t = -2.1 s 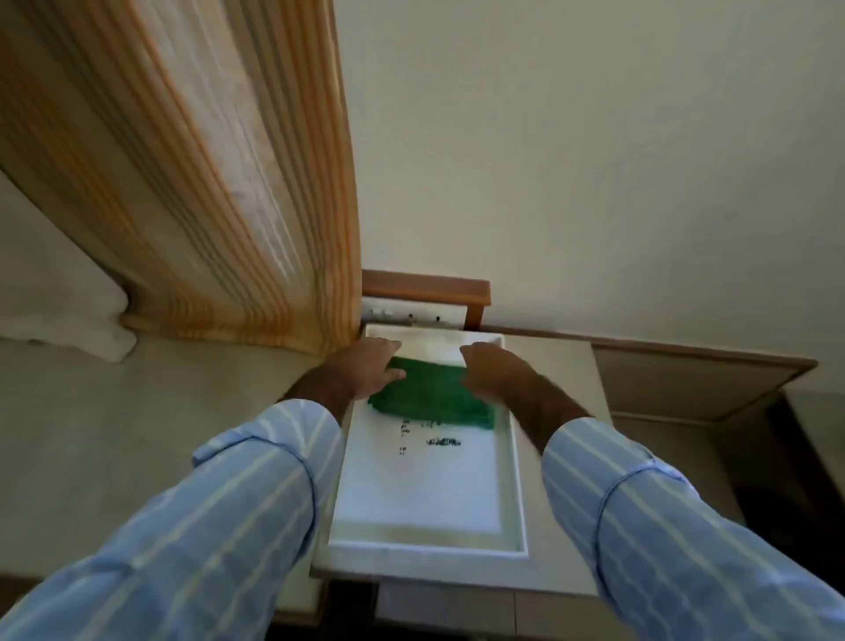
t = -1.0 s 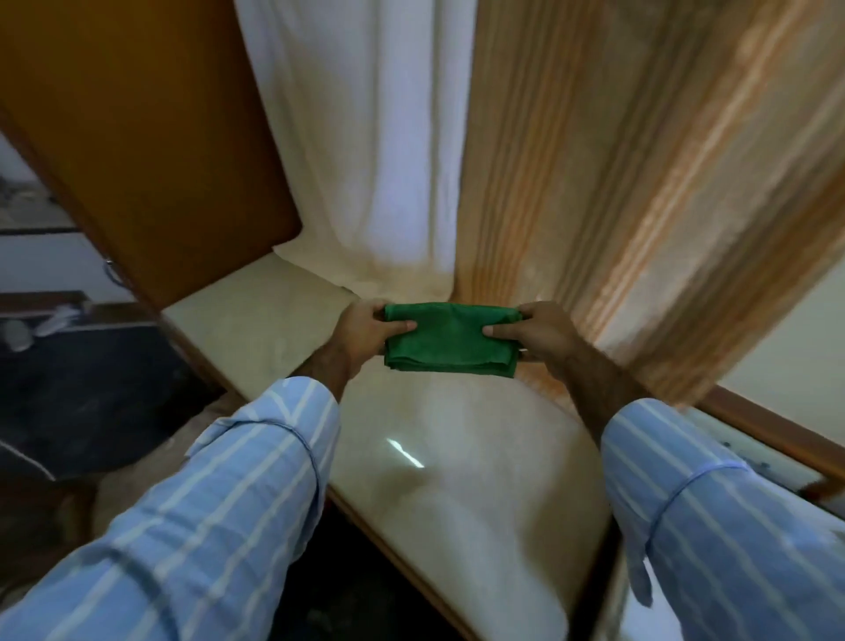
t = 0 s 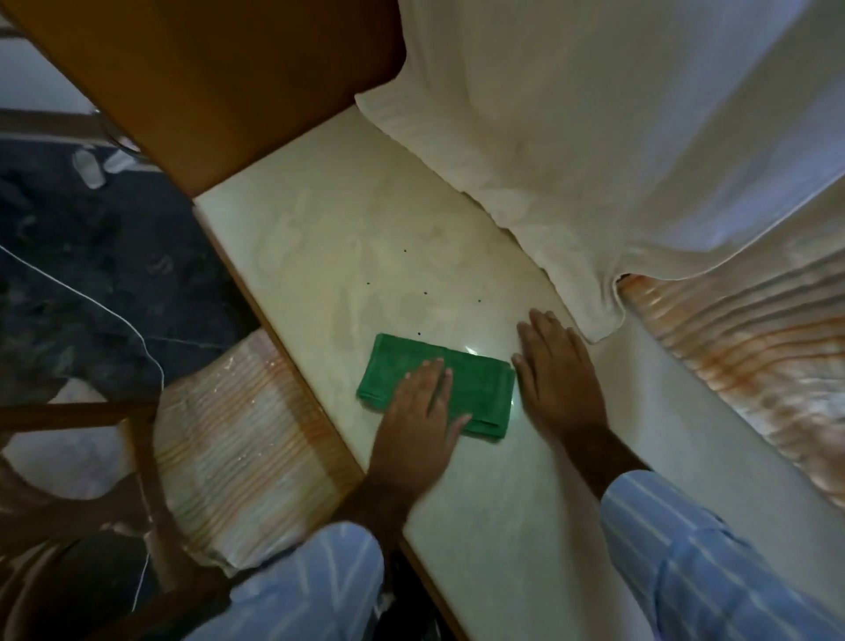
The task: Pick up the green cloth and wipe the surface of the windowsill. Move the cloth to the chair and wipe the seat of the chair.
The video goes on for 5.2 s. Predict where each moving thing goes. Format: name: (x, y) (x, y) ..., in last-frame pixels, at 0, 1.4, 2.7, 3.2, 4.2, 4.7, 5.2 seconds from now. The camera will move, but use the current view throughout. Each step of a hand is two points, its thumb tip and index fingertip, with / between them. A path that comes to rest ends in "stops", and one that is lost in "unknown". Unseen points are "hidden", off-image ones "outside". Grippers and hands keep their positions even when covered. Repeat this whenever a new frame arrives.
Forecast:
folded green cloth: (437, 385) (359, 264) (445, 354) (375, 292) (245, 353) (218, 434) (223, 358)
left hand: (464, 410)/(442, 373) (383, 280)/(365, 258) (457, 381)/(454, 349) (402, 320)/(380, 286) (220, 371)/(208, 358) (181, 449)/(166, 453) (195, 373)/(196, 366)
right hand: (520, 354)/(526, 328) (524, 354)/(533, 314) (529, 355)/(549, 319) (518, 350)/(535, 313) (256, 337)/(269, 324) (256, 418)/(247, 415) (251, 335)/(255, 335)

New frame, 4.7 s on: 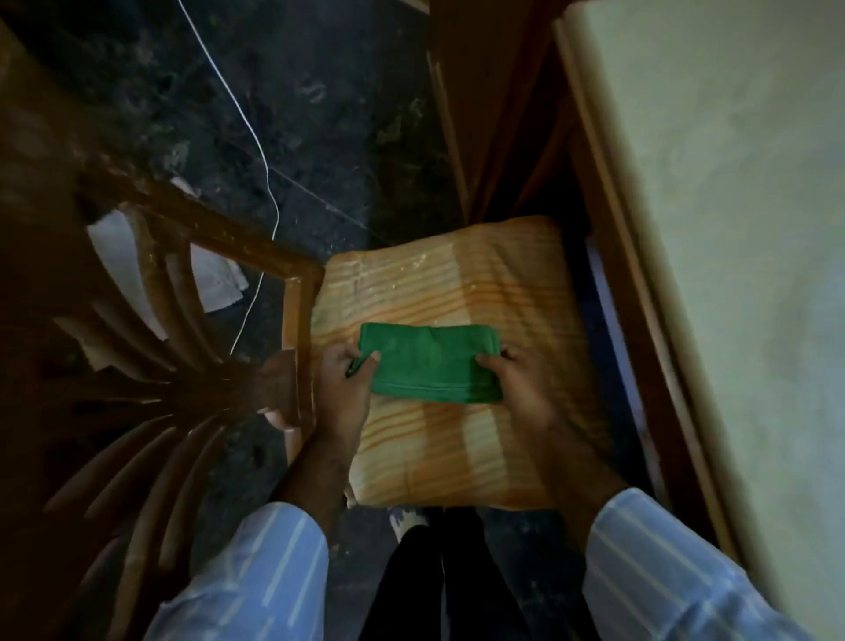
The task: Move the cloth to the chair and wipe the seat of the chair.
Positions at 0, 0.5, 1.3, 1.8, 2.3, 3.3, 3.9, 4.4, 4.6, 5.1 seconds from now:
folded green cloth: (429, 362) (429, 256) (461, 308) (392, 281) (400, 335) (372, 392) (410, 271) (421, 353) (418, 354) (413, 319)
left hand: (376, 358)/(363, 358) (392, 259)/(395, 251) (461, 327)/(477, 306) (383, 291)/(378, 282) (392, 360)/(414, 328) (381, 420)/(383, 386) (419, 281)/(419, 256) (447, 373)/(437, 349) (390, 354)/(362, 332) (373, 321)/(367, 311)
right hand: (479, 363)/(472, 355) (478, 243)/(474, 244) (512, 291)/(518, 262) (498, 289)/(520, 259) (497, 290)/(516, 260) (484, 298)/(504, 268) (484, 299)/(505, 269) (490, 298)/(500, 276) (452, 319)/(462, 317) (440, 303)/(439, 300)

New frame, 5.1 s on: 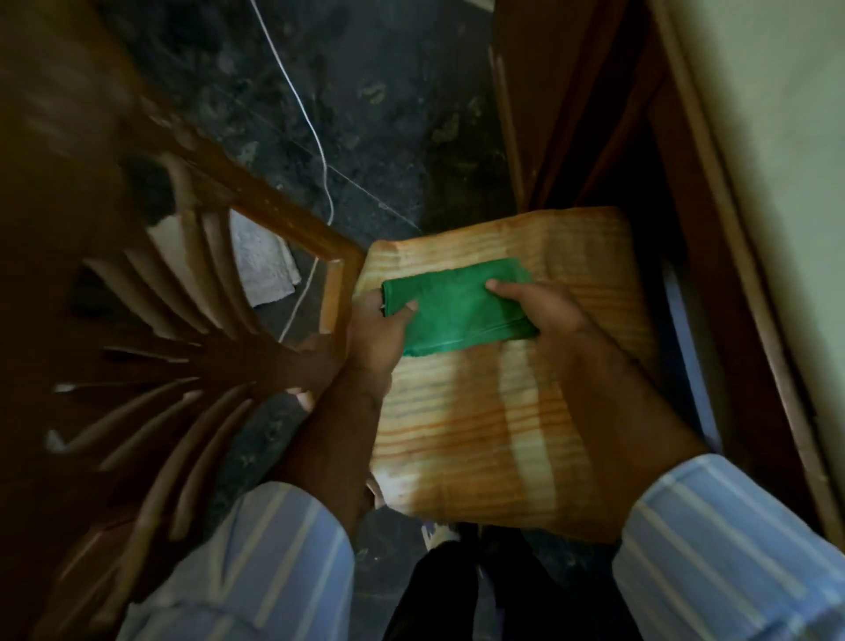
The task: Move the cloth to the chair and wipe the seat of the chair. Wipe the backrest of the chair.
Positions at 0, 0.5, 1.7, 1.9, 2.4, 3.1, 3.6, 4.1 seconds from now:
folded green cloth: (457, 307) (237, 115) (286, 164) (291, 178) (279, 168) (220, 121) (21, 1) (116, 36)
left hand: (413, 306)/(407, 296) outside outside outside outside outside outside outside
right hand: (487, 291)/(487, 289) (322, 145)/(320, 128) (225, 202)/(288, 201) (213, 180)/(259, 197) (227, 211)/(277, 198) (120, 155)/(176, 174) (7, 172)/(69, 136) (216, 78)/(215, 81)

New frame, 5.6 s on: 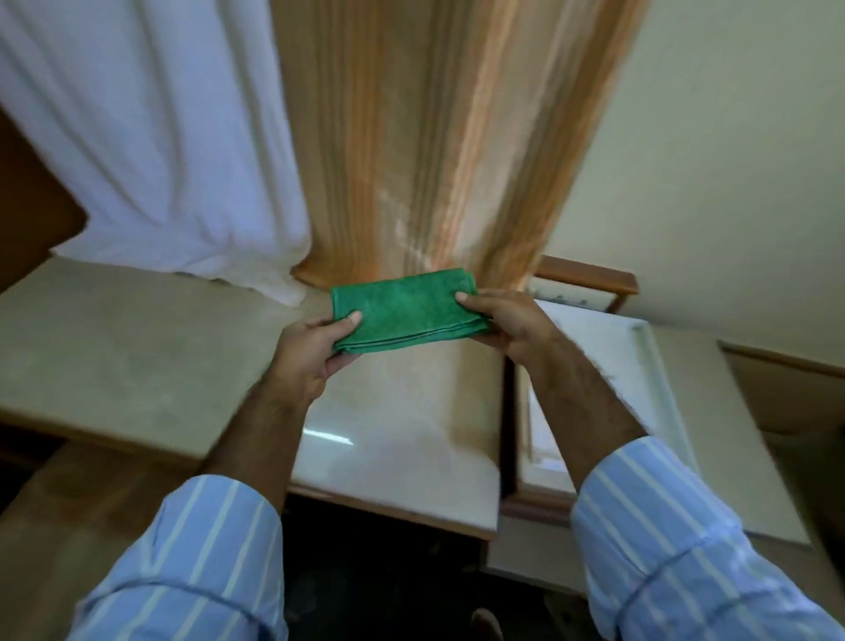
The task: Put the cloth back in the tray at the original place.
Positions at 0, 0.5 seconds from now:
folded green cloth: (408, 311) (607, 382)
left hand: (359, 318)/(359, 317) (569, 375)/(555, 371)
right hand: (455, 300)/(458, 299) (653, 386)/(661, 392)

